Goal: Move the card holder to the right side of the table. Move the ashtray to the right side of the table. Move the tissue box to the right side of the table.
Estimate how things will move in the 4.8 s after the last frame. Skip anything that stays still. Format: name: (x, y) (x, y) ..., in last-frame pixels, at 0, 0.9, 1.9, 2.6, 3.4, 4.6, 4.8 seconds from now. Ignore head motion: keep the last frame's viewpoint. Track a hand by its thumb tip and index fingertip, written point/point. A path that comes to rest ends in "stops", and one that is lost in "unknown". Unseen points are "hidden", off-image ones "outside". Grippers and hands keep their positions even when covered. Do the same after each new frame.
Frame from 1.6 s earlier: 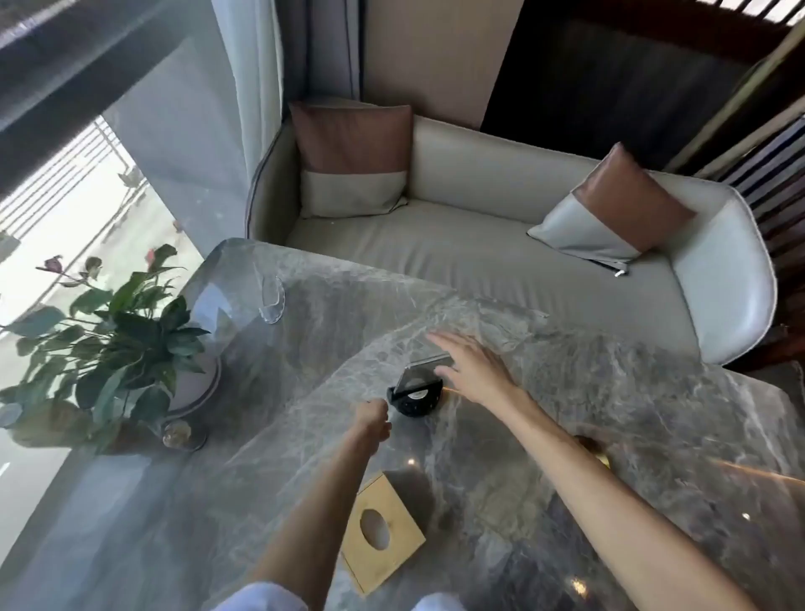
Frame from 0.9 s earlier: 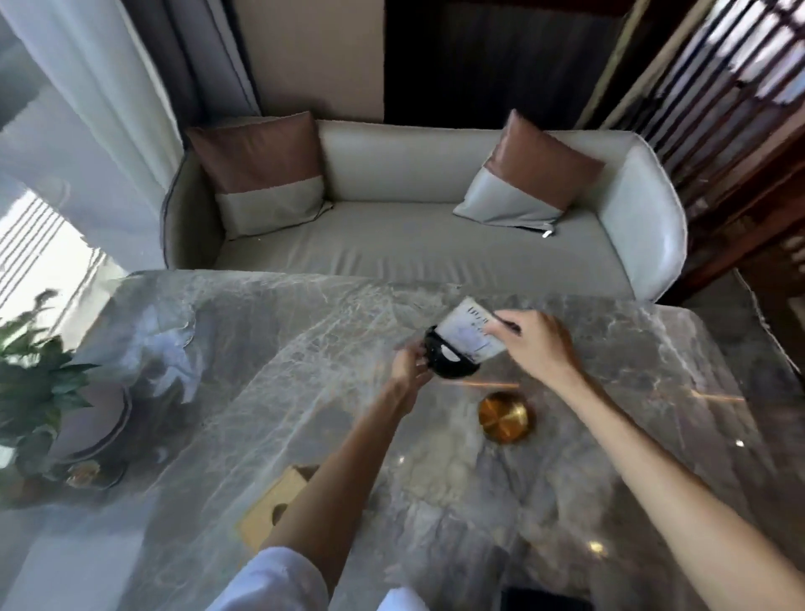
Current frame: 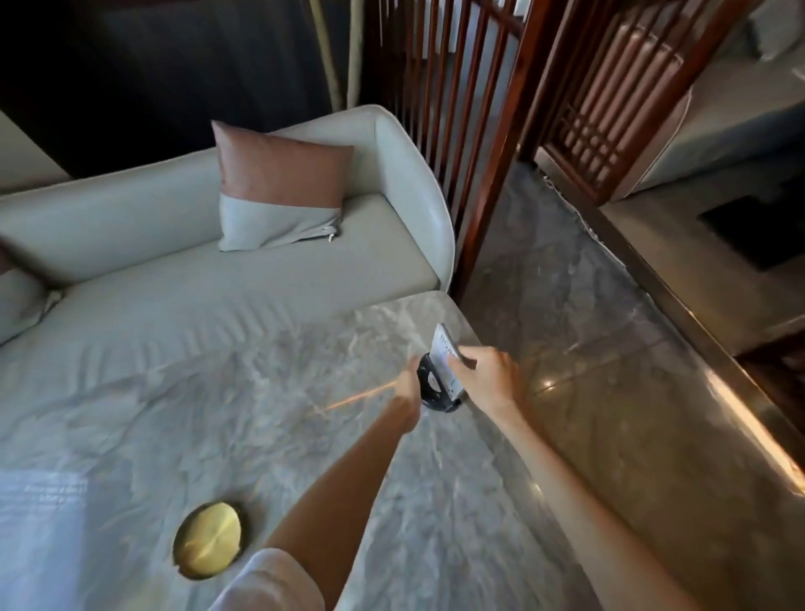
round gold ashtray: (208, 539) (208, 539) (393, 489) (458, 515) stops
left hand: (419, 354)/(440, 366) (148, 556)/(156, 522) (360, 503)/(368, 483) (413, 519)/(418, 498) outside outside outside
right hand: (451, 358)/(458, 375) (240, 524)/(253, 508) (424, 496)/(424, 473) (487, 526)/(493, 502) outside outside outside

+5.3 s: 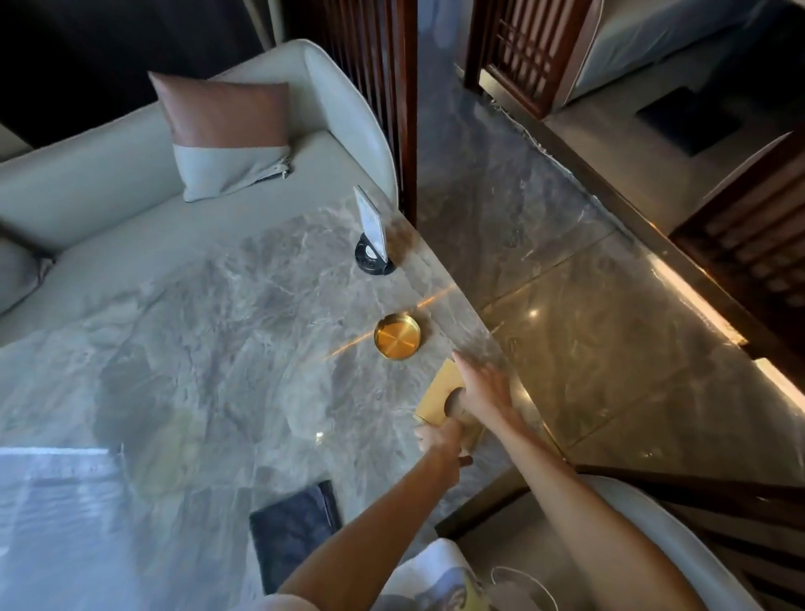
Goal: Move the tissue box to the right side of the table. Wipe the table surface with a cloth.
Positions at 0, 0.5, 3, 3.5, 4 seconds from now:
yellow tissue box: (452, 403) (452, 409) (479, 398) stops
dark blue cloth: (293, 529) (293, 529) (261, 489) (307, 390) (227, 366)
left hand: (457, 429)/(430, 425) (450, 440)/(430, 427) (127, 551)/(142, 531) outside (8, 586)/outside
right hand: (469, 385)/(455, 348) (462, 385)/(427, 362) (260, 460)/(239, 467) (278, 394)/(283, 387) (194, 381)/(210, 363)

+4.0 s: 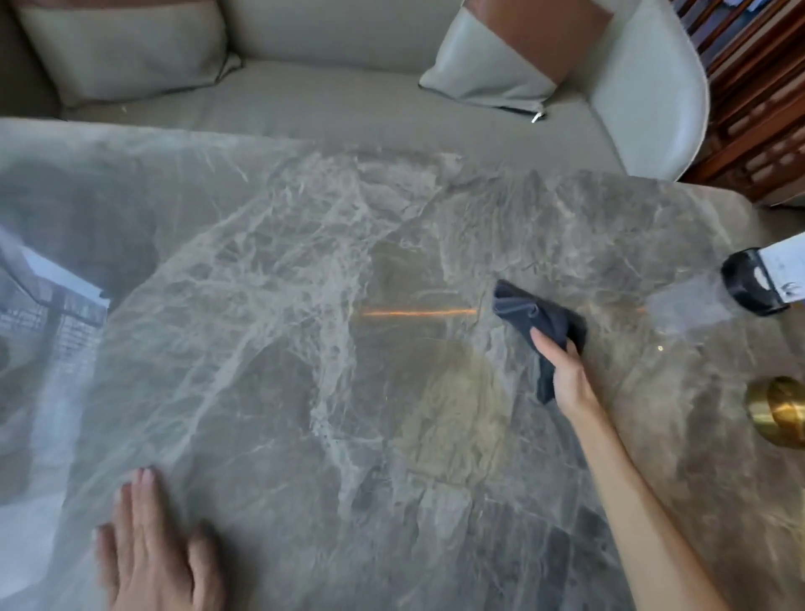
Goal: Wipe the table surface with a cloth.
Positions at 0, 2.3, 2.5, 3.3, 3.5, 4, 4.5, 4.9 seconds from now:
dark blue cloth: (541, 328) hidden (365, 350) (352, 388) (429, 454) (394, 501) (366, 489) (394, 370)
left hand: (202, 529)/(151, 476) (203, 532)/(185, 465) stops

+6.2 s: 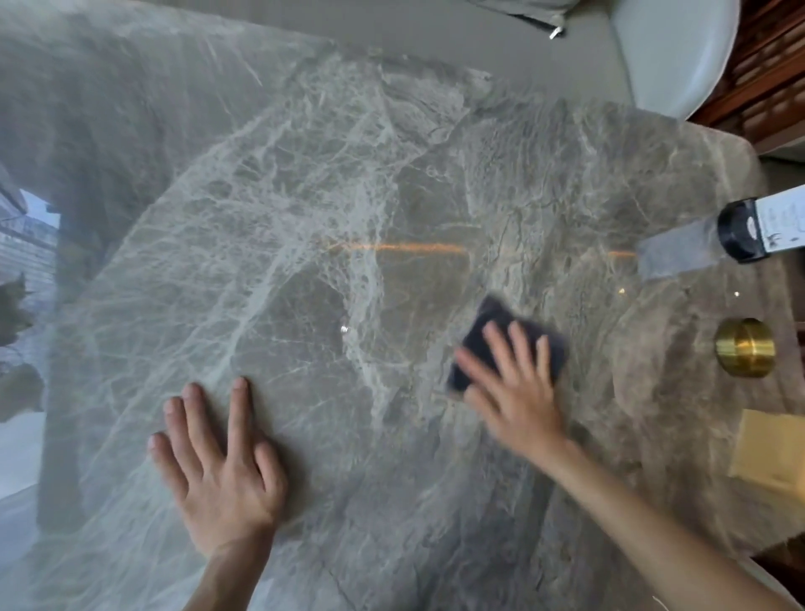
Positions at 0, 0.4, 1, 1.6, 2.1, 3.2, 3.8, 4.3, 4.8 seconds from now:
dark blue cloth: (506, 350) (470, 367) (521, 348) (531, 325) (484, 358) (389, 482) (380, 574) outside (81, 414)
left hand: (255, 444)/(229, 387) (256, 445)/(229, 388) (256, 446)/(228, 387) (256, 444)/(229, 385) (255, 444)/(230, 387) outside/(349, 591) outside outside outside
right hand: (468, 383)/(459, 344) (436, 403)/(426, 362) (493, 375)/(491, 333) (492, 338)/(496, 300) (447, 396)/(437, 352) (412, 592)/(404, 542) outside outside outside/(45, 484)

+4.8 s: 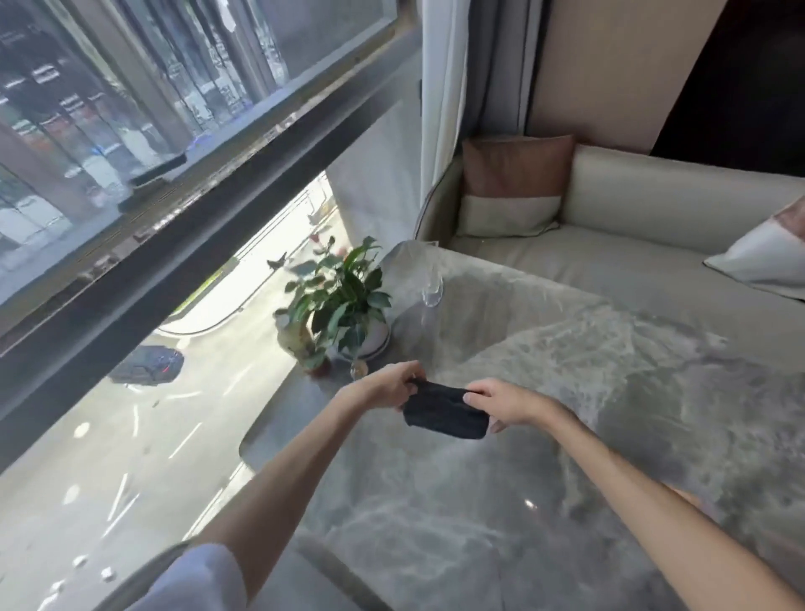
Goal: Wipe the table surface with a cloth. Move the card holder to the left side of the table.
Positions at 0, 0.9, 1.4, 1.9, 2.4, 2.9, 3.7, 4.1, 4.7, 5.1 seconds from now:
card holder with black round base: outside outside outside outside outside outside outside outside (770, 594) (607, 542)
dark blue cloth: (445, 409) (429, 356) stops
left hand: (409, 387)/(419, 386) (398, 363)/(402, 360) (461, 417)/(465, 406) outside/(685, 592) outside outside outside outside outside/(741, 587) (566, 560)/(587, 577)
right hand: (466, 397)/(467, 410) (423, 387)/(430, 367) (559, 442)/(563, 423) outside outside outside outside outside outside (747, 557)/(696, 526)

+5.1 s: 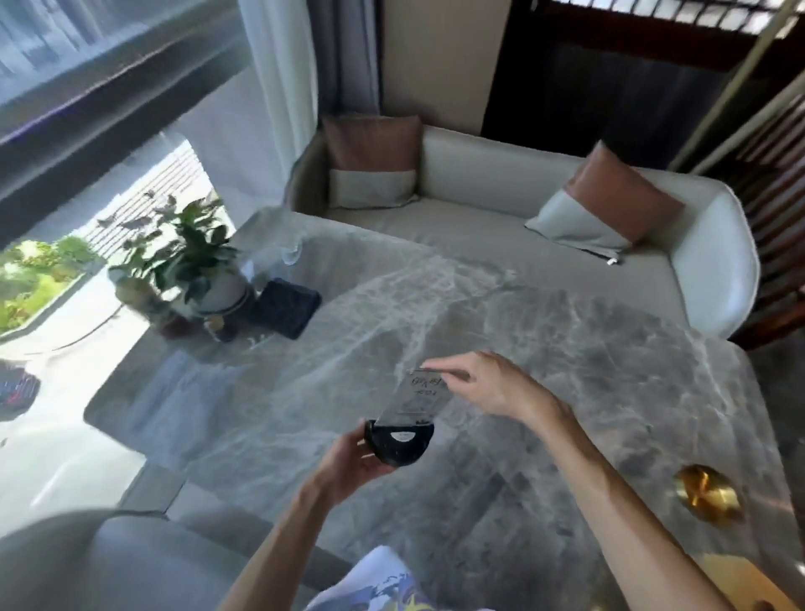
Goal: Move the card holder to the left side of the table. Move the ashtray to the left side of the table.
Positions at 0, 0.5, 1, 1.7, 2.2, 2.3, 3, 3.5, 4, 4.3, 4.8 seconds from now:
card holder with black round base: (409, 413) (288, 397) (196, 376) (174, 367) (177, 365) (177, 365) (177, 365) (177, 365) hidden hidden hidden
left hand: (370, 425)/(387, 434) (243, 421)/(268, 420) (139, 404)/(160, 389) (138, 358)/(151, 367) (120, 308)/(139, 306) (131, 322)/(145, 307) (127, 311)/(133, 289) (310, 350)/(323, 343) (442, 436)/(446, 424) (506, 449)/(509, 442) (661, 456)/(662, 463)
right hand: (443, 369)/(419, 359) (268, 348)/(259, 336) (156, 323)/(166, 313) (123, 323)/(141, 317) (193, 331)/(200, 347) (191, 340)/(198, 360) (191, 335)/(197, 352) (384, 420)/(391, 414) (532, 529)/(542, 513) (619, 536)/(624, 519) (795, 532)/(796, 524)

